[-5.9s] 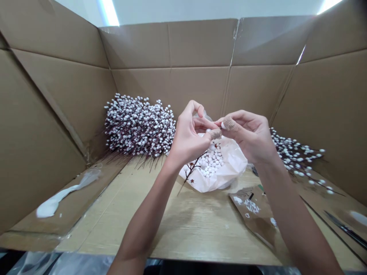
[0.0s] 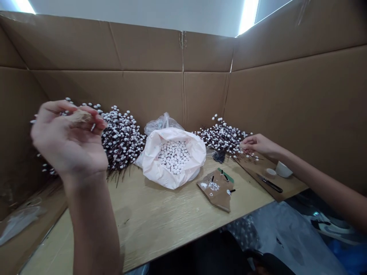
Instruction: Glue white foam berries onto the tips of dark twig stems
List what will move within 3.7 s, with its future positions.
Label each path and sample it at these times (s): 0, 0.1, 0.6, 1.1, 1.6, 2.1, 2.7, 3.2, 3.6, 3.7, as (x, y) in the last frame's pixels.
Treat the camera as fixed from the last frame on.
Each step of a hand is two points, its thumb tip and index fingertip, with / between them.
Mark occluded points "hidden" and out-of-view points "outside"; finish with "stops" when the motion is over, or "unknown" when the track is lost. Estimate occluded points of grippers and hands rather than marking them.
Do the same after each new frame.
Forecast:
dark twig stem with berries and bare tips: (228, 134) (228, 129) (192, 127) (175, 137) (172, 153) (169, 154) (151, 153) (152, 159) stops
left hand: (95, 118)/(82, 111) (119, 119)/(112, 113) (195, 171)/(197, 167) (188, 174)/(186, 170) (185, 185)/(182, 186) (184, 187)/(182, 186) (180, 194)/(178, 195) (170, 201)/(167, 201) stops
right hand: (239, 147)/(242, 151) (235, 144)/(236, 147) (194, 150)/(193, 152) (179, 161)/(179, 162) (202, 146)/(203, 144) (210, 143)/(212, 144) (188, 197)/(180, 189) (193, 218)/(180, 204) (194, 220)/(178, 208) (194, 222)/(178, 208)

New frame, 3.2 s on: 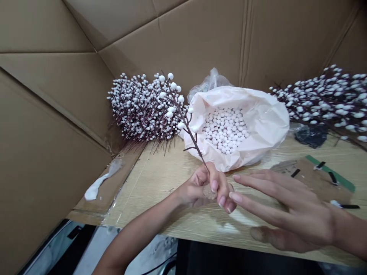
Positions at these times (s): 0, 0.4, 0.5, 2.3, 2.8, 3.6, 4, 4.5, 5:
dark twig stem with berries and bare tips: (187, 127) (188, 128) (189, 127) (217, 126) (218, 125) (222, 124) (223, 127) stops
left hand: (214, 196)/(208, 192) (211, 196)/(206, 191) (211, 197)/(206, 190) (234, 173)/(233, 171) stops

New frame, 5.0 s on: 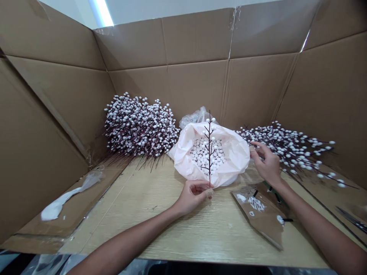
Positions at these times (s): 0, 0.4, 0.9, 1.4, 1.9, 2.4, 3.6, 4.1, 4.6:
dark twig stem with berries and bare tips: (210, 153) (210, 153) (210, 153) (210, 153) (214, 146) (215, 146) (209, 149) stops
small black glue applicator stick: (288, 220) (288, 220) (288, 220) (288, 220) (288, 220) (289, 217) (215, 160) (215, 167) (218, 164)
right hand: (251, 149)/(250, 143) (254, 148)/(253, 142) (254, 146)/(252, 148) (260, 143)/(258, 141) (288, 195)/(285, 194) (291, 219)/(290, 220) (220, 163)/(217, 161) (226, 171)/(219, 170) (226, 170)/(222, 167)

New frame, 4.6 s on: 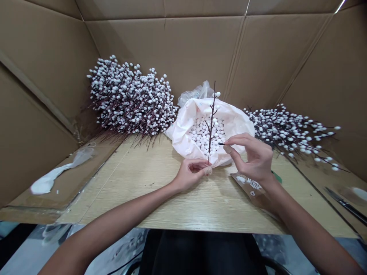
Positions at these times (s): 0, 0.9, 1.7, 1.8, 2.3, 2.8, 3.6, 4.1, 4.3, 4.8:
dark twig stem with berries and bare tips: (211, 126) (210, 125) (211, 126) (211, 126) (211, 126) (213, 129) (219, 130) stops
small black glue applicator stick: (222, 144) (218, 150) (217, 150) (217, 149) (233, 137) (249, 124) (247, 124) (247, 124) (248, 124) (270, 118)
right hand: (228, 150)/(225, 147) (219, 149)/(221, 147) (221, 149)/(222, 146) (221, 150)/(222, 146) (237, 139)/(238, 131) (243, 132)/(246, 126) (242, 131)/(241, 127) (242, 132)/(242, 128) (243, 132)/(242, 129) (259, 128)/(261, 124)

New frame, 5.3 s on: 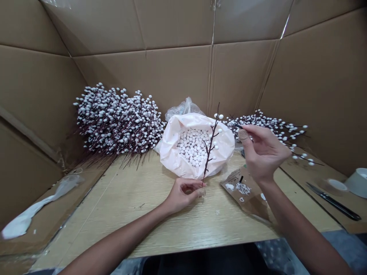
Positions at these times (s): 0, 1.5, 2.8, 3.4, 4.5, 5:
dark twig stem with berries and bare tips: (210, 147) (216, 155) (221, 158) (219, 156) (220, 150) (211, 148)
small black glue applicator stick: (239, 126) (258, 115) (258, 115) (263, 112) (270, 193) (247, 181)
left hand: (207, 191)/(207, 188) (207, 195)/(208, 191) (208, 197)/(210, 193) (208, 195)/(209, 192) (210, 195)/(210, 189) (213, 201)/(213, 193)
right hand: (240, 136)/(243, 128) (259, 123)/(262, 116) (259, 120)/(259, 115) (266, 116)/(267, 113) (274, 193)/(270, 192) (255, 185)/(248, 183)

